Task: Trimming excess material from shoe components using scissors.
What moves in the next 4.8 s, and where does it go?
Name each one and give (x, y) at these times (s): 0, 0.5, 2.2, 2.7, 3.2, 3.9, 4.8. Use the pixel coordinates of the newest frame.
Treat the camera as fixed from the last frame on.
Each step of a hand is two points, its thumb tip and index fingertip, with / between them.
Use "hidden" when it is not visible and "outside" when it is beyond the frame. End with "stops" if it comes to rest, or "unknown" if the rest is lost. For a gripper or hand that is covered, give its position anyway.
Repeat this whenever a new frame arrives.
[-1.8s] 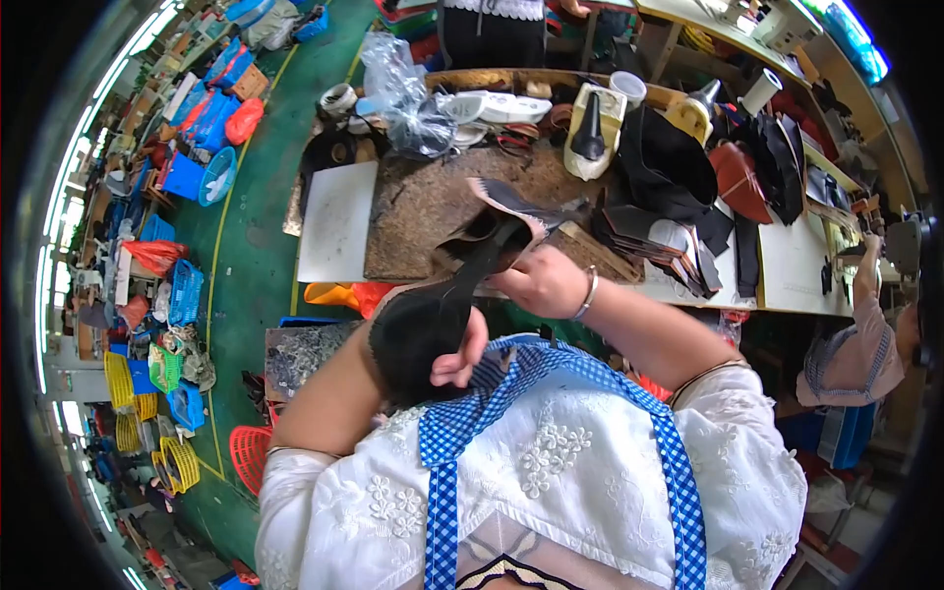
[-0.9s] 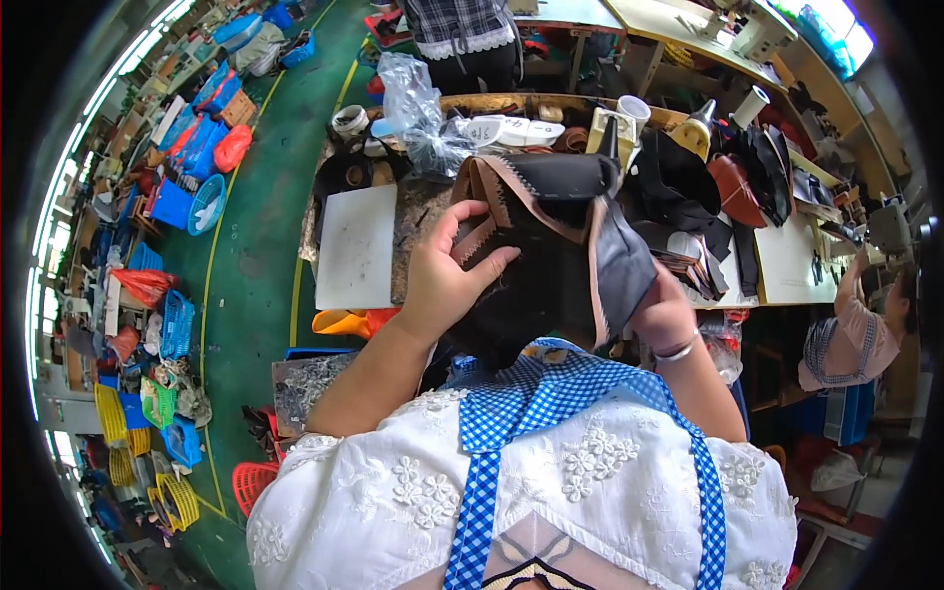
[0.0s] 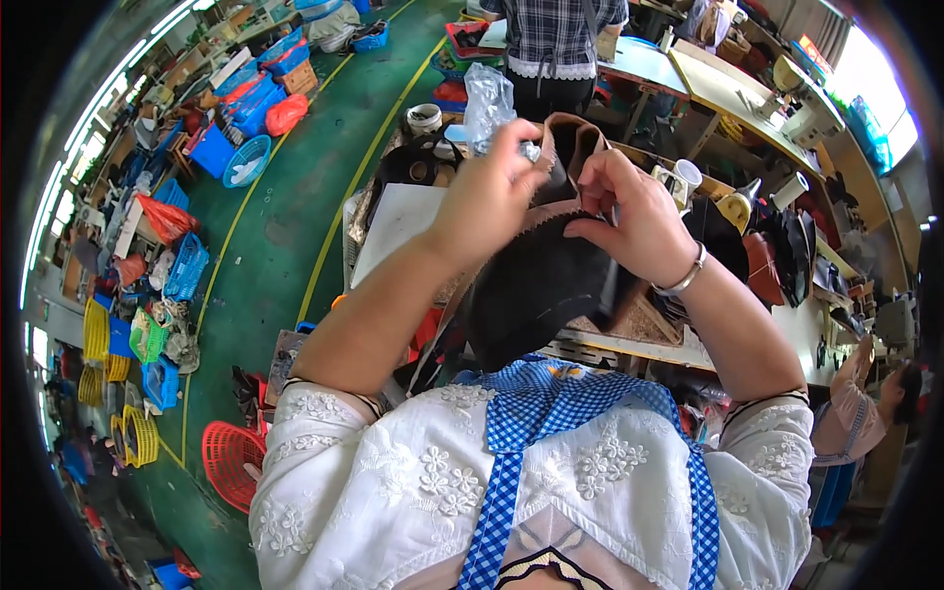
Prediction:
chain of black leather shoe pieces with tan zigzag trim: (546, 265) (582, 277) (543, 201) (545, 124) (614, 242) (550, 281) (433, 292)
black leather shoe piece with tan trim: hidden hidden hidden hidden hidden (612, 94) (509, 160)
left hand: (529, 170)/(526, 135) (562, 213)/(564, 246) (503, 209)/(519, 178) (593, 239)/(603, 252) (410, 343)/(406, 347) (516, 307)/(513, 267) (409, 295)/(407, 289)
right hand: (580, 234)/(591, 185) (607, 231)/(587, 200) unknown

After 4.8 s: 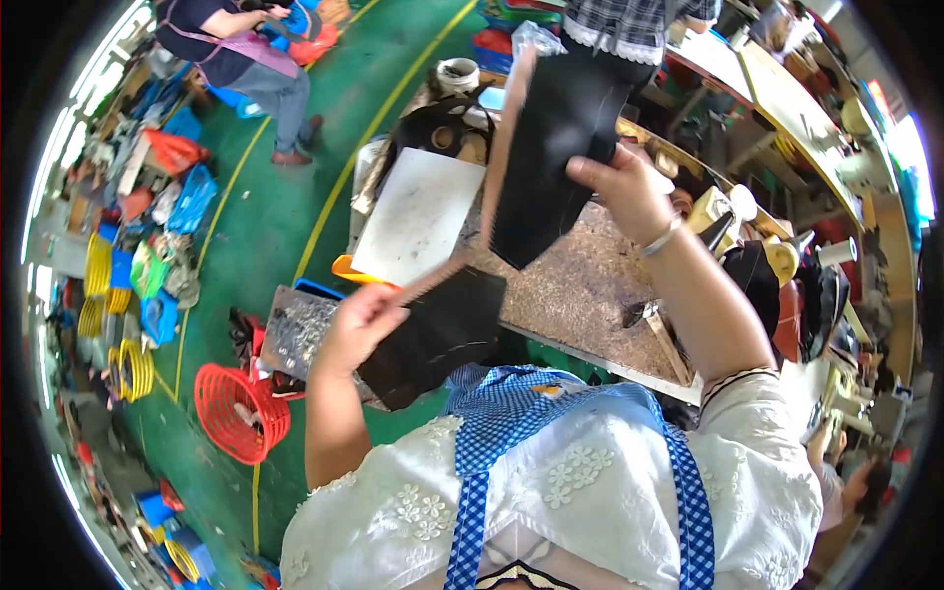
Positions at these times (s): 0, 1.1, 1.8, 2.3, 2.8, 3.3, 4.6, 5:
chain of black leather shoe pieces with tan zigzag trim: (443, 327) (462, 320) (467, 285) (478, 328) (479, 347) (460, 379) (530, 338) (473, 322)
large scissors with red and black handles: hidden (545, 340) (504, 284) (608, 209) (549, 337) (543, 341) (598, 214) (588, 199)
black leather shoe piece with tan trim: (553, 155) (539, 234) (498, 263) stops
left hand: (414, 317)/(412, 308) (440, 301)/(447, 303) (435, 289)/(442, 287) (464, 318)/(462, 317) (458, 338)/(464, 336) (449, 345)/(455, 345) (528, 362)/(532, 343) (431, 333)/(438, 334)
right hand: (576, 172)/(574, 155) (539, 334)/(544, 357) (478, 306)/(481, 294) (589, 222)/(600, 224) (544, 339)/(558, 359) (538, 356)/(555, 348) (555, 225)/(580, 216) (587, 208)/(601, 189)

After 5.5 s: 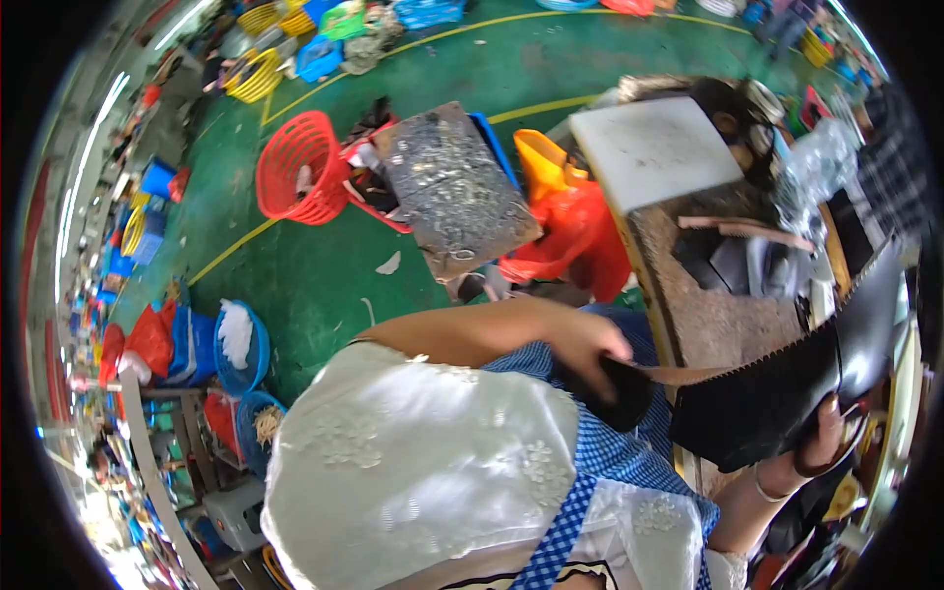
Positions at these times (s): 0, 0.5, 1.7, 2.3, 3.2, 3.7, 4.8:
chain of black leather shoe pieces with tan zigzag trim: (737, 406) (670, 324) (664, 358) (662, 328) (533, 353) (640, 382) (652, 330)
large scissors with red and black handles: (844, 420) (861, 322) (880, 323) (735, 352) (586, 330) (825, 356) (742, 335)
black leather shoe piece with tan trim: hidden hidden (826, 295) (793, 301) (724, 342) hidden hidden
left hand: (615, 388)/(630, 366) (674, 303)/(668, 299) (662, 341)/(665, 326) (668, 306)/(667, 303) (424, 382)/(424, 384) (395, 429)/(401, 429) (644, 303)/(655, 288)
right hand: (824, 403)/(833, 346) (834, 312)/(831, 317) (848, 328)/(851, 321) (739, 350)/(718, 389) (540, 394)/(525, 344) (775, 373)/(789, 318) (739, 344)/(716, 380)

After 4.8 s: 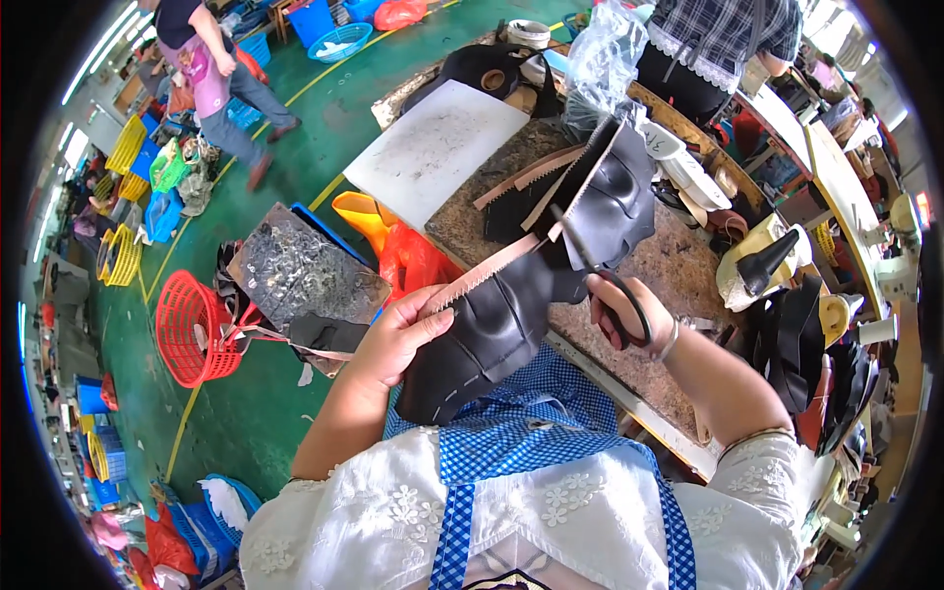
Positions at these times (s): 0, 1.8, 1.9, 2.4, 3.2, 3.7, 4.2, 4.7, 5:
chain of black leather shoe pieces with tan zigzag trim: (479, 332) (501, 308) (524, 287) (501, 384) (653, 266) (545, 342) (494, 307) (488, 303) (478, 262)
large scissors with red and black handles: (593, 270) (599, 280) (590, 319) (765, 182) (746, 269) (765, 153) (618, 300) (604, 290) (597, 263)
black leather shoe piece with tan trim: hidden hidden hidden hidden (673, 241) (687, 178) (624, 203) (620, 198) (626, 205)
left hand: (450, 315)/(462, 292) (457, 348)/(461, 329) (478, 362)/(470, 324) (352, 513)/(327, 500) (467, 581)/(524, 558) (454, 359)/(460, 343) (467, 321)/(473, 289) (460, 325)/(464, 292) (455, 312)/(446, 277)
right hand: (591, 282)/(596, 325) (581, 310)/(573, 320) (534, 349)/(526, 317) (747, 211)/(749, 177) (705, 262)/(717, 209) (715, 176)/(719, 152) (622, 299)/(618, 340) (602, 285)/(606, 328) (575, 290)/(564, 313)

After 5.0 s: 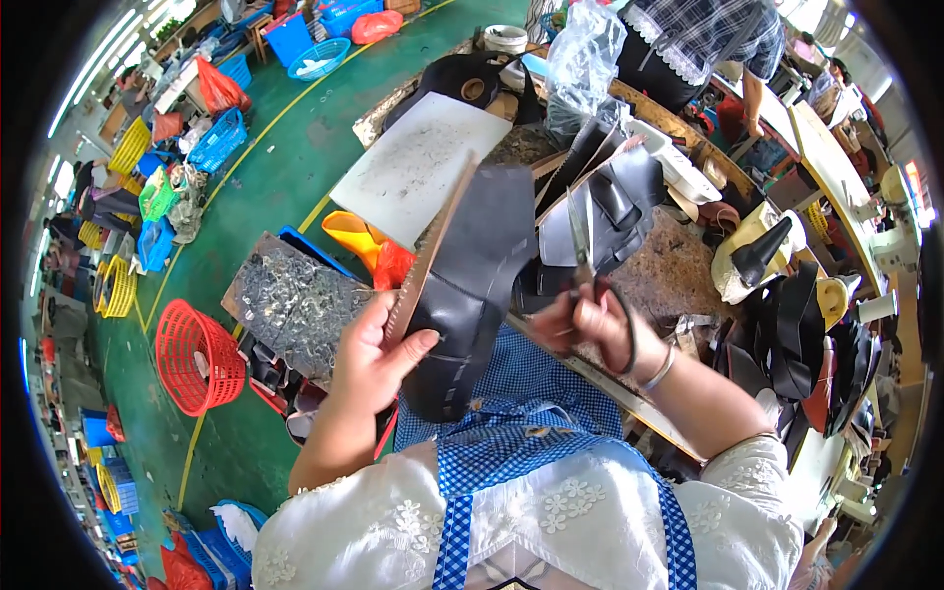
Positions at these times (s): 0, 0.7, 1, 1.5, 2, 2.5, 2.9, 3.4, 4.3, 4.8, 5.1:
chain of black leather shoe pieces with tan zigzag trim: (465, 288) (540, 356) (495, 321) (491, 327) (481, 338) (543, 208) (449, 360) (491, 315) (395, 329) (319, 389) (333, 390)
large scissors with red and black handles: (587, 277) (776, 189) (688, 188) (604, 292) (600, 286) (696, 184) (708, 147) (617, 303) (436, 356) (266, 408) (821, 79)
black leather shoe piece with tan trim: hidden (682, 163) (611, 201) (610, 199) (610, 211) (600, 244) (590, 275) hidden hidden hidden hidden
black leather shoe piece with tan trim: hidden hidden hidden hidden hidden (552, 194) (578, 162) (606, 208) hidden hidden (561, 348)
left hand: (446, 341)/(433, 305) (464, 360)/(477, 346) (487, 305)/(484, 303) (480, 324)/(469, 321) (471, 334)/(461, 326) (451, 403)/(459, 375) (376, 314)/(387, 311) (484, 268)/(474, 283) (407, 426)/(390, 379) (298, 421)/(299, 373) (350, 410)/(362, 381)
right hand: (566, 308)/(557, 330) (731, 181)/(743, 170) (665, 197)/(671, 213) (599, 302)/(615, 338) (583, 299)/(604, 329) (593, 249)/(640, 223) (644, 157)/(663, 157) (622, 297)/(622, 343) (391, 389)/(365, 337) (212, 400)/(177, 323) (707, 68)/(661, 18)

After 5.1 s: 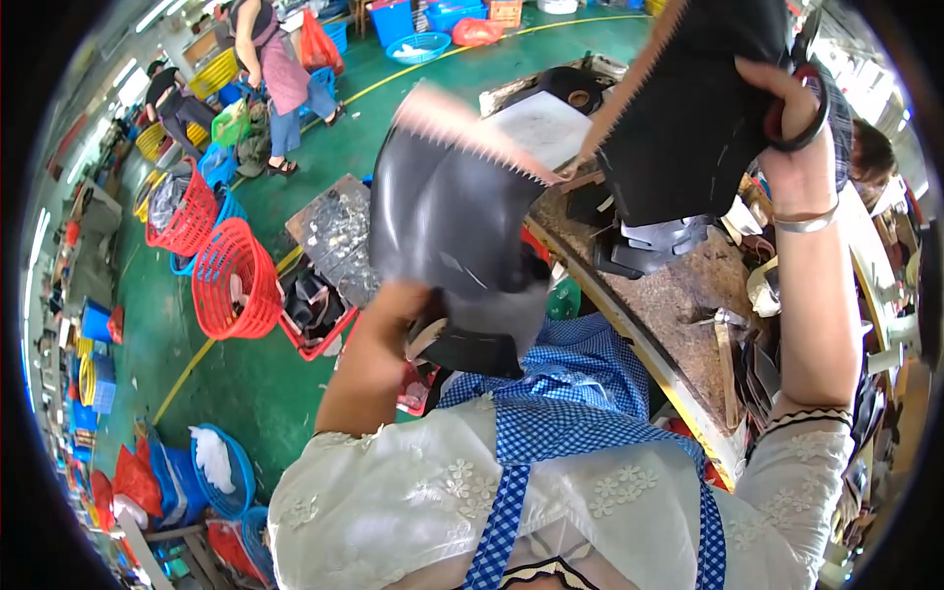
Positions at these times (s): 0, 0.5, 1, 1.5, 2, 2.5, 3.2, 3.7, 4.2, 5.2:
chain of black leather shoe pieces with tan zigzag trim: (487, 214) (571, 313) (734, 210) (737, 173) (678, 232) (633, 240) (589, 261) (591, 234) (637, 230) (647, 179)
large scissors with red and black handles: (799, 88) (834, 130) (805, 189) (807, 168) (855, 210) (796, 169) (671, 190) (737, 170) (796, 198) (763, 192)
left hand: (464, 264)/(480, 249) (495, 344)/(487, 331) (475, 356)/(473, 360) (369, 354)/(364, 329) (583, 222)/(587, 204) (583, 236)/(587, 219) (588, 229)/(599, 227) (512, 185)/(523, 183) (517, 235)/(519, 185) (663, 237)/(665, 204)
right hand: (746, 81)/(730, 59) (797, 122)/(791, 110) (762, 182)/(766, 175) (772, 154)/(761, 124) (821, 196)/(822, 177) (764, 174)/(764, 161) (641, 221)/(652, 188) (685, 216)/(712, 190) (758, 174)/(766, 165) (725, 187)/(736, 185)

